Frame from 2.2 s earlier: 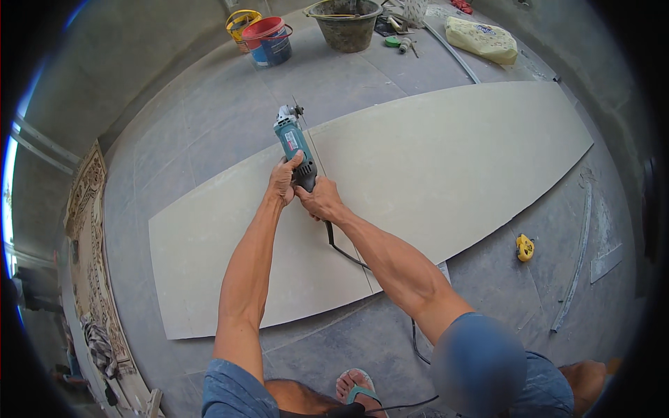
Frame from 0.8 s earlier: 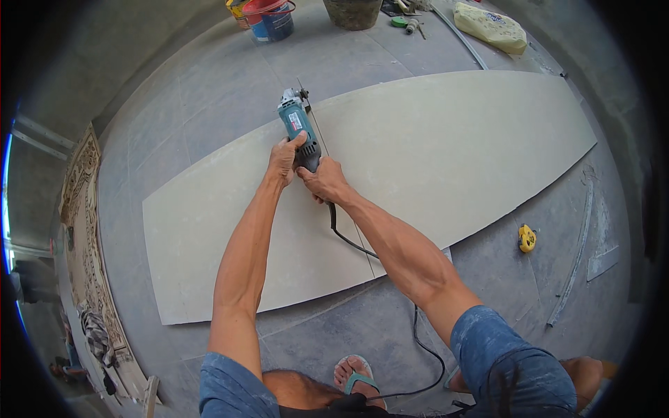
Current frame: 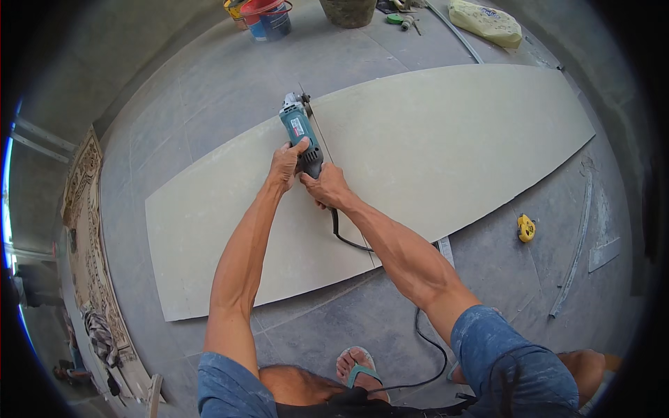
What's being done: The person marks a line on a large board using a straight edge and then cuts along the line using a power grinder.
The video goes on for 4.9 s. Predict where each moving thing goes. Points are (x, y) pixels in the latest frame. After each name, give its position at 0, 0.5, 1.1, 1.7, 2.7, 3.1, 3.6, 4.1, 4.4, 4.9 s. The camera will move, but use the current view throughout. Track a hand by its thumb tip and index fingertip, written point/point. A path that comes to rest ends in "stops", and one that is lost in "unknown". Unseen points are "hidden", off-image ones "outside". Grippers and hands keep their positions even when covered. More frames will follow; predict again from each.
teal corded angle grinder: (300, 132) (300, 132) (301, 134) (302, 139) (303, 143) (303, 144) (304, 145) (304, 146) stops
right hand: (303, 176)/(313, 186) (301, 177)/(314, 187) (302, 180)/(314, 189) (305, 187)/(316, 195) (305, 189)/(317, 199) (307, 192)/(318, 201) (305, 192)/(318, 202) (306, 194)/(318, 205) (309, 197)/(319, 206) (309, 200)/(320, 208)

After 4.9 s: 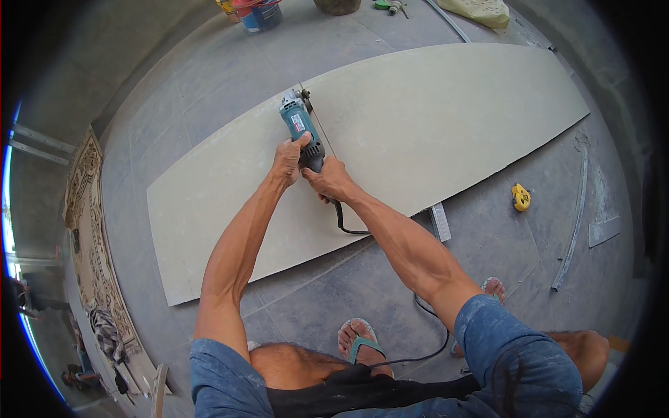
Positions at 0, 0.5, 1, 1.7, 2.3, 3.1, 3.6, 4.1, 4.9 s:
teal corded angle grinder: (300, 126) (304, 129) (304, 129) (304, 131) (305, 136) (306, 137) (306, 139) (309, 142) (310, 145)
right hand: (307, 172)/(317, 180) (308, 175)/(320, 183) (309, 175)/(319, 183) (309, 177)/(321, 186) (310, 181)/(322, 190) (312, 183)/(323, 193) (311, 185)/(324, 193) (313, 189)/(326, 197) (314, 192)/(327, 201)

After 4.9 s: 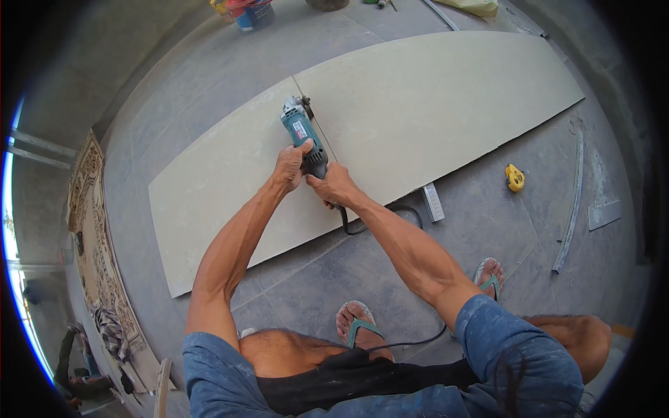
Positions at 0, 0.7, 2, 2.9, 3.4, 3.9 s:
teal corded angle grinder: (302, 134) (302, 137) (306, 143) (308, 148) (309, 151) (311, 154)
left hand: (309, 139)/(312, 143) (310, 142)/(312, 146) (313, 148)/(316, 151) (315, 153)/(318, 156) (317, 157)/(319, 159) unknown
right hand: (307, 178)/(320, 186) (309, 181)/(321, 190) (313, 189)/(325, 197) (315, 195)/(328, 200) (317, 198)/(330, 204) (320, 203)/(332, 208)

